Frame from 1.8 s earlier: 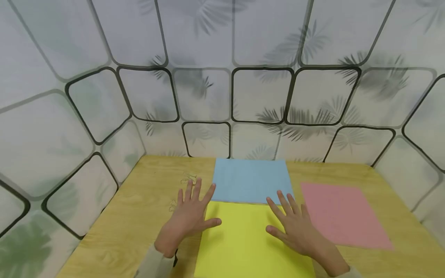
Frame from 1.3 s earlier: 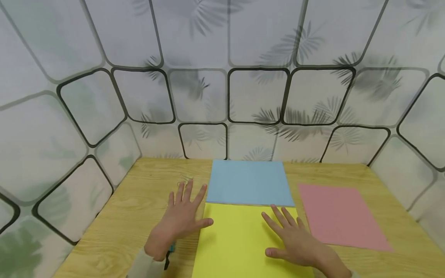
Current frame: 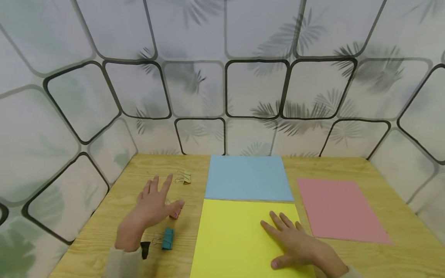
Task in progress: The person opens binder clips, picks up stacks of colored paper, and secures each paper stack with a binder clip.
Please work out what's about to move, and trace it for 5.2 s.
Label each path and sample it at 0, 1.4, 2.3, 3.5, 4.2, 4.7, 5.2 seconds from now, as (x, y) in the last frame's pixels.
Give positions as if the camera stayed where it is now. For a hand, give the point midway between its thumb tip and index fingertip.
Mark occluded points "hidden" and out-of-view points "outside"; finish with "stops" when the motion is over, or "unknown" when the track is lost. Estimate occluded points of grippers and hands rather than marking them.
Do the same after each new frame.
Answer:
pink binder clip: (176, 213) (176, 213) (175, 211) (173, 185) (172, 168) (176, 168) (181, 168)
left hand: (178, 187) (166, 200) (167, 204) (162, 185) (166, 173) (172, 172) (177, 173)

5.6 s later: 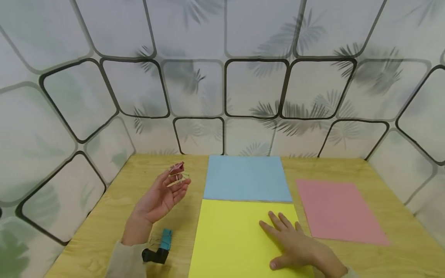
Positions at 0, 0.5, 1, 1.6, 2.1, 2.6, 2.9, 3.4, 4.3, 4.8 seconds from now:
pink binder clip: (178, 168) (182, 174) (188, 177) (193, 184) (193, 189) (193, 196) (192, 203) stops
left hand: (176, 172) (183, 179) (189, 186) (189, 192) (185, 193) (189, 196) (189, 202) stops

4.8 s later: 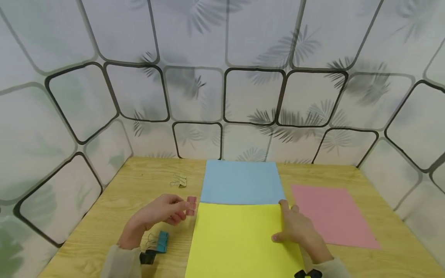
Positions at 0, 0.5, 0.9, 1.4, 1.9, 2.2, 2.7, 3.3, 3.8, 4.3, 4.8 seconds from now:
pink binder clip: (191, 205) (192, 207) (190, 197) (184, 187) (182, 183) (182, 181) (181, 181) (174, 175) (177, 165) (192, 172) (200, 177)
yellow paper stack: (243, 241) (244, 242) (244, 241) (247, 240) (250, 238) (250, 235) (249, 225) (260, 206) (266, 192) (276, 190) (277, 188)
left hand: (189, 206) (191, 207) (188, 198) (183, 191) (179, 186) (179, 184) (178, 183) (166, 175) (166, 162) (184, 164) (194, 167)
right hand: (275, 219) (275, 218) (278, 215) (289, 211) (287, 206) (285, 199) (286, 196) (301, 183) (309, 169) (321, 167) (322, 167)

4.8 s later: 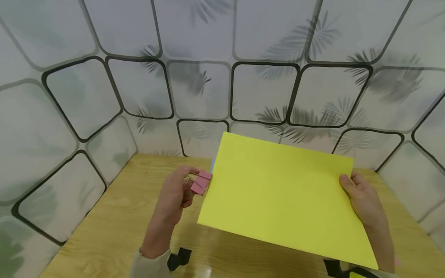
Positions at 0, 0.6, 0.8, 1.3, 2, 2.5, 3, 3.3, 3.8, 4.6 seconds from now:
yellow paper stack: (286, 197) (284, 199) (282, 200) (281, 200) (279, 201) stops
right hand: (338, 175) (331, 177) (329, 177) (327, 177) (324, 177) stops

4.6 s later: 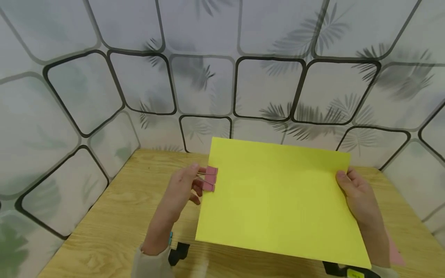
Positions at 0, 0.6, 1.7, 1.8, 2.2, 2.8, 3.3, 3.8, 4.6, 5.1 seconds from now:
pink binder clip: (210, 179) (212, 183) (211, 182) (209, 181) (205, 180) (199, 178) (201, 179) (202, 182) (203, 189) (201, 186)
yellow paper stack: (282, 201) (284, 202) (283, 202) (278, 199) (274, 196) (271, 196) (265, 194) (269, 196) stops
left hand: (204, 169) (209, 177) (210, 178) (208, 175) (202, 173) (197, 170) (202, 172) (201, 174) (202, 188) (198, 184)
right hand: (334, 172) (341, 171) (339, 172) (335, 174) (327, 184) (332, 185) (322, 177) (322, 179) (328, 187) (333, 188)

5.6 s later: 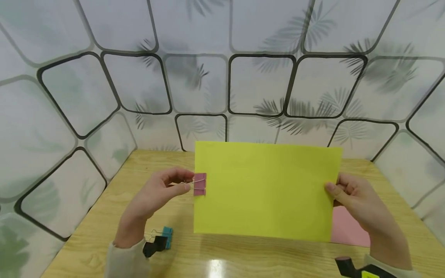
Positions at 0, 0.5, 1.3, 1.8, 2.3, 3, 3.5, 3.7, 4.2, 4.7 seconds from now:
pink binder clip: (200, 184) (202, 190) (203, 199) (203, 205) (204, 211) (205, 214) (202, 210) (201, 210) (202, 215) (204, 216)
yellow paper stack: (265, 191) (265, 197) (262, 209) (259, 217) (258, 221) (258, 224) (258, 216) (259, 217) (259, 224) (259, 226)
left hand: (192, 181) (191, 186) (195, 193) (194, 203) (196, 209) (197, 213) (194, 210) (194, 210) (195, 214) (195, 215)
right hand: (323, 189) (322, 190) (323, 202) (314, 210) (310, 215) (309, 219) (315, 214) (317, 216) (315, 220) (314, 220)

